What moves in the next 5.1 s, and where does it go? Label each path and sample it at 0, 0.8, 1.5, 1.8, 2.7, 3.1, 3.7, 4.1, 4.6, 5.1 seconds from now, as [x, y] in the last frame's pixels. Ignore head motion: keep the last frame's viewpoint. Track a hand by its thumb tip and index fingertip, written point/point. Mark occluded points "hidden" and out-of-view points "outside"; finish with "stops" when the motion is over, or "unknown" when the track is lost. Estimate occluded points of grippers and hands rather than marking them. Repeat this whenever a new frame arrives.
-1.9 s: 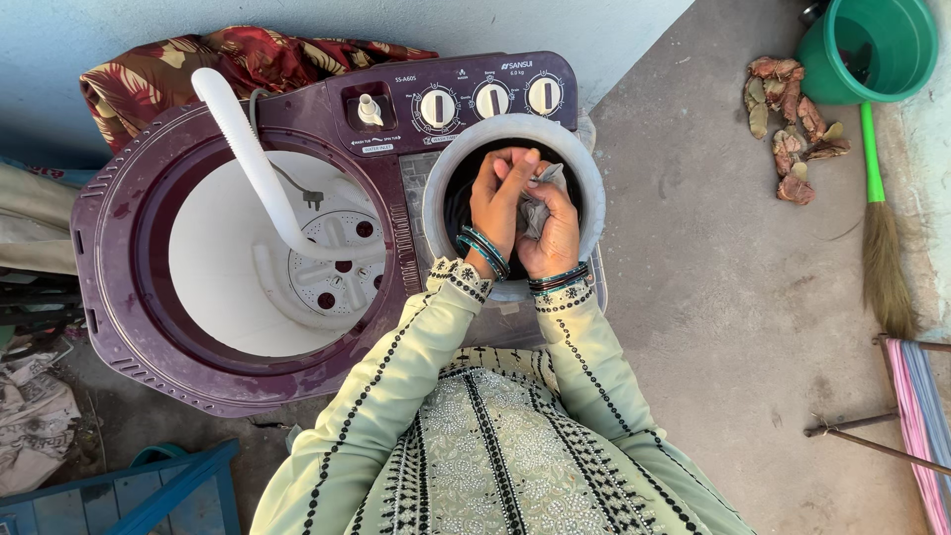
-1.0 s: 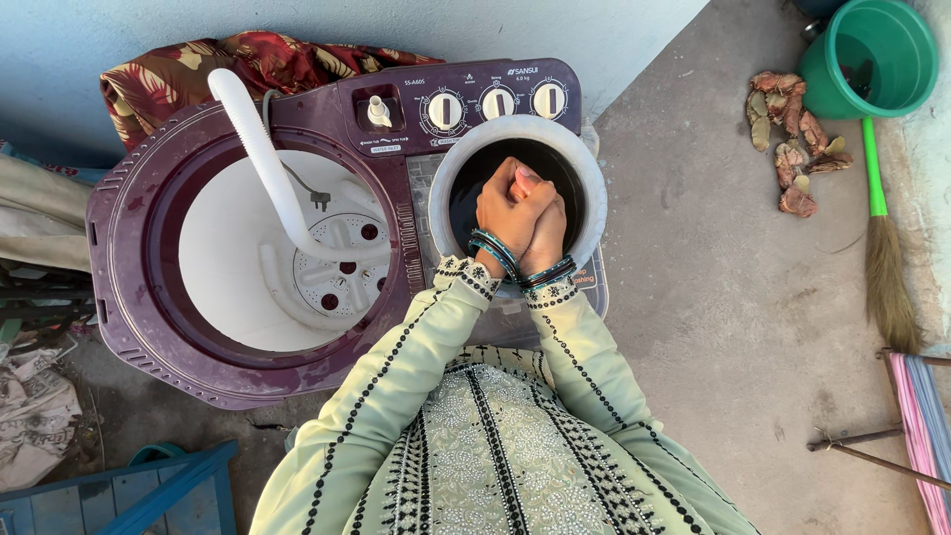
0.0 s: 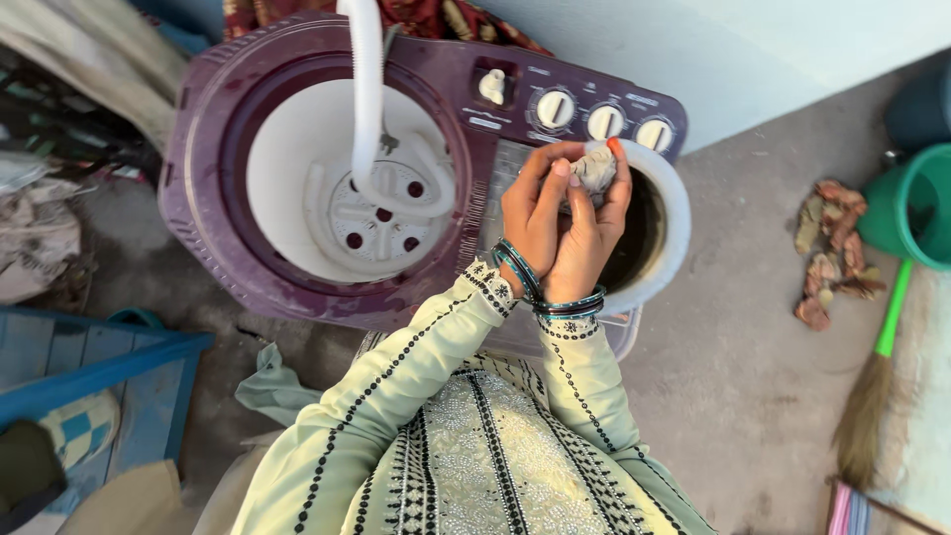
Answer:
small grey cleaning cloth: [593, 171] [410, 158] [299, 89] [270, 132] [309, 47] [270, 178] [278, 177] [271, 84] [291, 30] [293, 99]
white corrugated drain hose: [367, 104] [393, 117] [347, 122] [353, 114] [345, 135] [328, 120] [318, 114] [305, 132] [308, 121] [325, 137]
left hand: [561, 165]/[574, 152] [395, 158]/[361, 136] [328, 131]/[351, 143] [323, 142]/[347, 144] [337, 196]/[340, 180] [316, 190]/[321, 177] [299, 191]/[317, 188] [292, 194]/[309, 186] [305, 199]/[316, 189] [329, 205]/[332, 196]
right hand: [578, 179]/[610, 146] [431, 151]/[432, 143] [296, 98]/[285, 87] [278, 129]/[266, 124] [311, 43]/[291, 34] [277, 180]/[254, 165] [267, 166]/[249, 155] [282, 77]/[265, 66] [301, 6]/[294, 1] [307, 92]/[295, 73]

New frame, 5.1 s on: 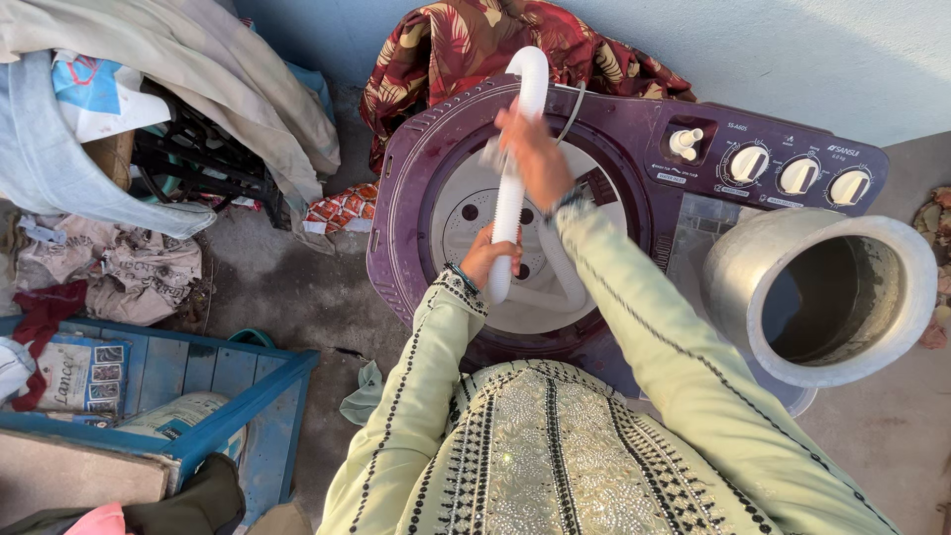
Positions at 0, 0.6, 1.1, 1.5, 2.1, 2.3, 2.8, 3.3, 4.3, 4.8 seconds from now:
small grey cleaning cloth: [499, 152] [506, 202] [558, 193] [576, 196] [532, 211] [512, 202] [509, 203] [500, 181] [496, 197] [501, 192]
white corrugated drain hose: [513, 181] [523, 159] [521, 171] [527, 170] [524, 164] [520, 159] [524, 157] [512, 138] [504, 152] [505, 149]
left hand: [517, 250]/[516, 239] [510, 231]/[520, 219] [528, 240]/[524, 213] [528, 238]/[518, 216] [523, 248]/[522, 231] [518, 253]/[522, 234] [514, 260]/[518, 244] [526, 241]/[518, 233] stops
right hand: [515, 145]/[504, 127] [521, 220]/[518, 189] [573, 196]/[576, 176] [583, 194]/[577, 182] [561, 198]/[548, 193] [513, 194]/[528, 202] [494, 204]/[513, 189] [486, 161]/[491, 154] [488, 177]/[484, 178] [485, 204]/[485, 202]

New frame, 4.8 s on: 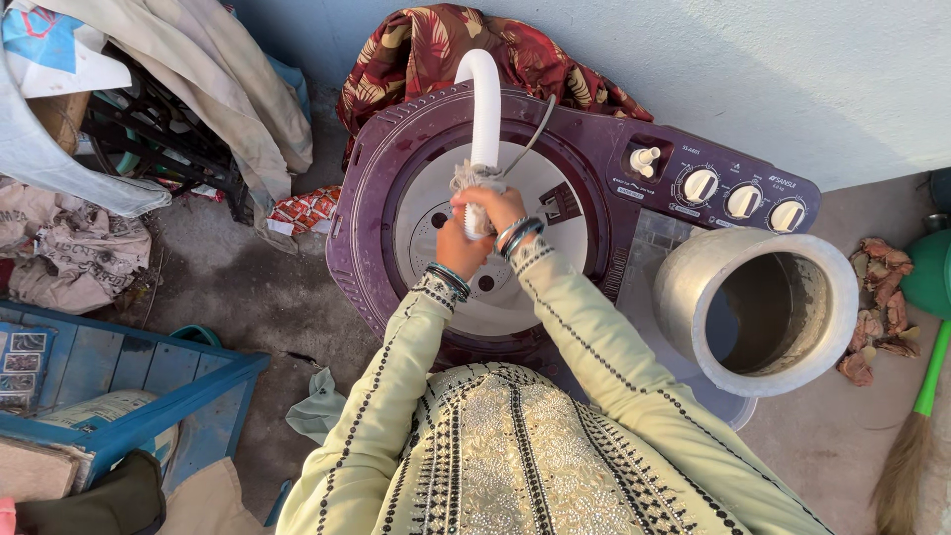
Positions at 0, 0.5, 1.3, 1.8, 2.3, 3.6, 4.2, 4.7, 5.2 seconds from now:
small grey cleaning cloth: [477, 186] [495, 72] [504, 107] [524, 125] [506, 150] [492, 184] [485, 190] [471, 179] [474, 175]
white corrugated drain hose: [484, 146] [504, 156] [511, 174] [509, 176] [512, 121] [500, 142] [497, 145] stops
left hand: [493, 235]/[488, 225] [509, 254]/[499, 235] [524, 259]/[507, 242] [506, 257]/[498, 246] [503, 255]/[498, 248] [500, 253]/[500, 248] [498, 247]/[496, 238] [502, 253]/[494, 247] [489, 247]/[488, 240]
right hand: [461, 195]/[461, 195] [490, 71]/[494, 81] [491, 114]/[492, 128] [502, 141]/[506, 147] [474, 182]/[509, 200] [474, 195]/[502, 177] [477, 211]/[472, 180] [478, 150]/[503, 87] [467, 176]/[524, 128]

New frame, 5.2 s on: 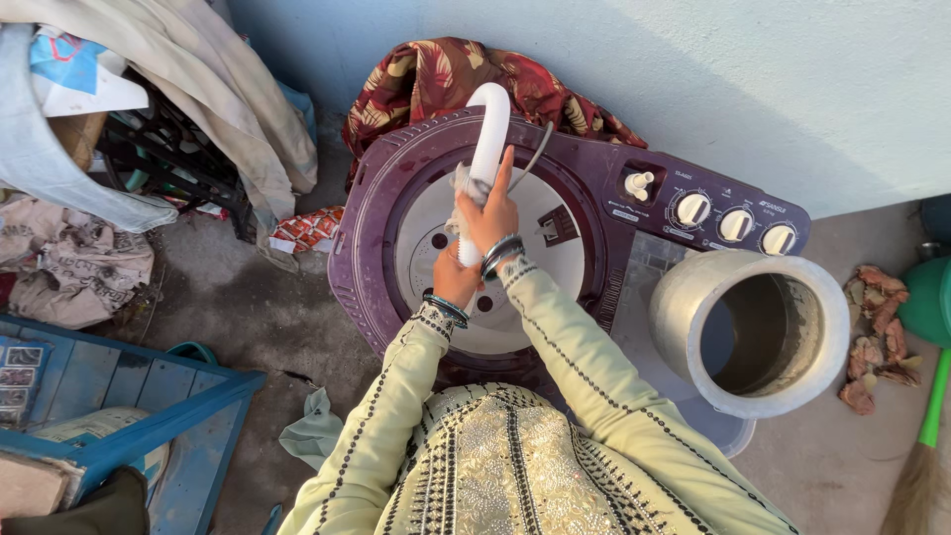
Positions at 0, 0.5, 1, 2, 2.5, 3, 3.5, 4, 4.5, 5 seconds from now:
small grey cleaning cloth: [470, 190] [474, 158] [494, 157] [508, 194] [489, 185] [495, 185] [502, 184] [513, 157] [507, 164] [517, 165]
white corrugated drain hose: [486, 160] [479, 177] [494, 195] [501, 172] [498, 150] [511, 134] [515, 154] [507, 184] [513, 187] [528, 159]
left hand: [485, 261]/[484, 254] [489, 272]/[482, 264] [504, 283]/[497, 276] [512, 284]/[505, 273] [520, 270]/[505, 264] [520, 263]/[493, 255] [513, 263]/[495, 250] [513, 278]/[505, 265] [516, 277]/[503, 259] [523, 272]/[504, 251]
right hand: [463, 191]/[519, 144] [492, 144]/[469, 154] [485, 149]/[475, 154] [498, 200]/[484, 195] [479, 212]/[508, 187] [476, 169]/[527, 124] [493, 193]/[523, 179] [520, 146]/[475, 140] [495, 172]/[490, 166] [511, 181]/[525, 166]

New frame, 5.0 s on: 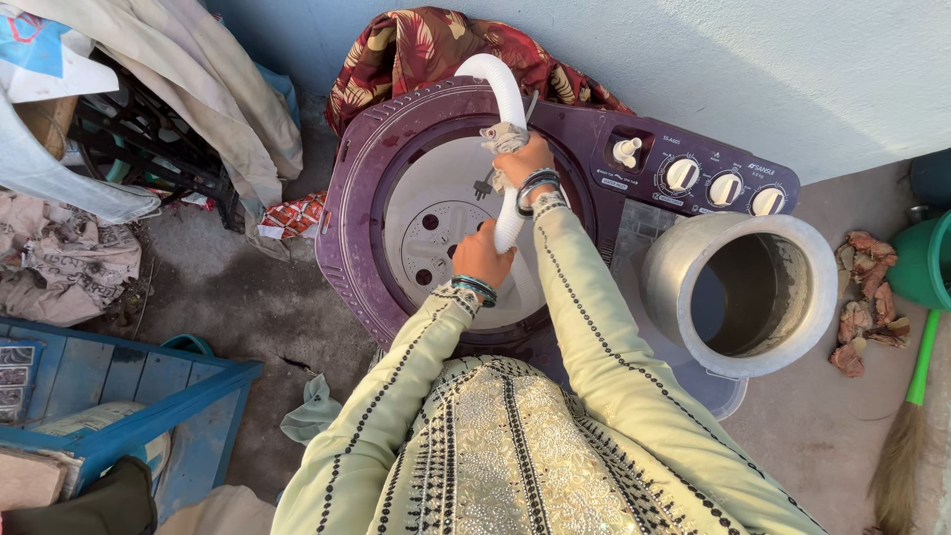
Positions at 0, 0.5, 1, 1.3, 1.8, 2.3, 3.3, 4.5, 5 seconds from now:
small grey cleaning cloth: [504, 144] [505, 143] [486, 166] [482, 128] [466, 58] [477, 43] [473, 79] [447, 199] [469, 126]
white corrugated drain hose: [514, 137] [501, 161] [495, 136] [492, 148] [488, 109] [496, 97] [502, 134] [476, 138] [461, 154]
left hand: [513, 250]/[494, 231] [515, 254]/[502, 247] [513, 238]/[499, 226] [506, 224]/[494, 203] [499, 207]/[487, 189] [495, 192]/[485, 175] [508, 199]/[502, 188] [482, 223]/[479, 186] [468, 227]/[462, 184]
right hand: [498, 161]/[512, 145] [500, 149]/[475, 144] [477, 182]/[496, 163] [474, 133]/[488, 113] [466, 53]/[469, 51] [469, 40]/[476, 36] [477, 79]/[489, 59] [458, 222]/[439, 196] [477, 150]/[458, 102]

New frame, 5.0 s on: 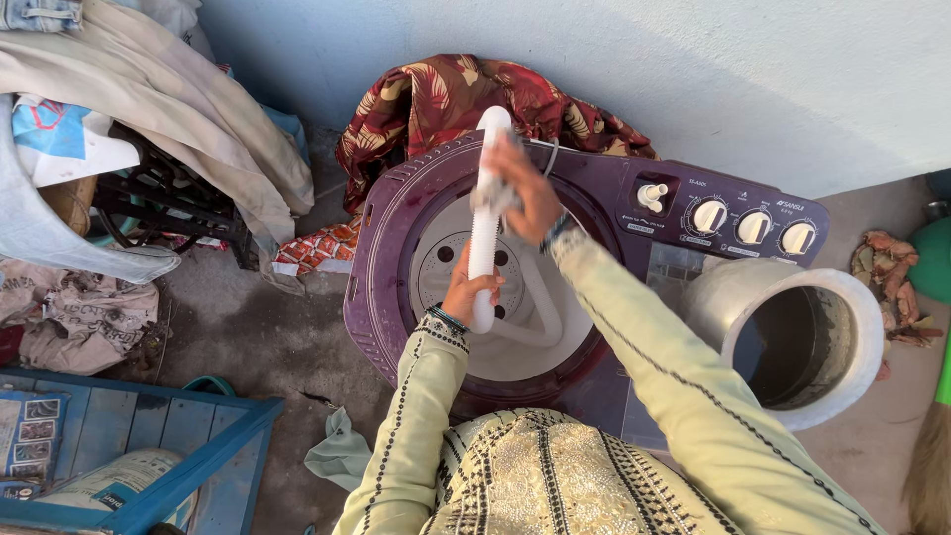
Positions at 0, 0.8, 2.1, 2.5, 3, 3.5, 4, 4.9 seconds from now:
small grey cleaning cloth: [495, 186] [481, 262] [486, 208] [491, 186] [473, 210] [490, 204] [490, 201] [478, 216]
white corrugated drain hose: [486, 208] [493, 190] [488, 205] [477, 212] [482, 209] [483, 221] [487, 217] [490, 205]
left hand: [497, 282]/[487, 236] [496, 270]/[495, 254] [497, 278]/[490, 247] [490, 277]/[479, 235] [481, 251]/[486, 237] [484, 255]/[485, 236] [488, 256]/[489, 244] [487, 254]/[491, 242]
right hand: [504, 208]/[483, 164] [485, 262]/[456, 233] [508, 218]/[491, 193] [509, 199]/[493, 179] [499, 209]/[484, 192] [507, 208]/[498, 189] [508, 212]/[495, 194] [500, 218]/[478, 202]

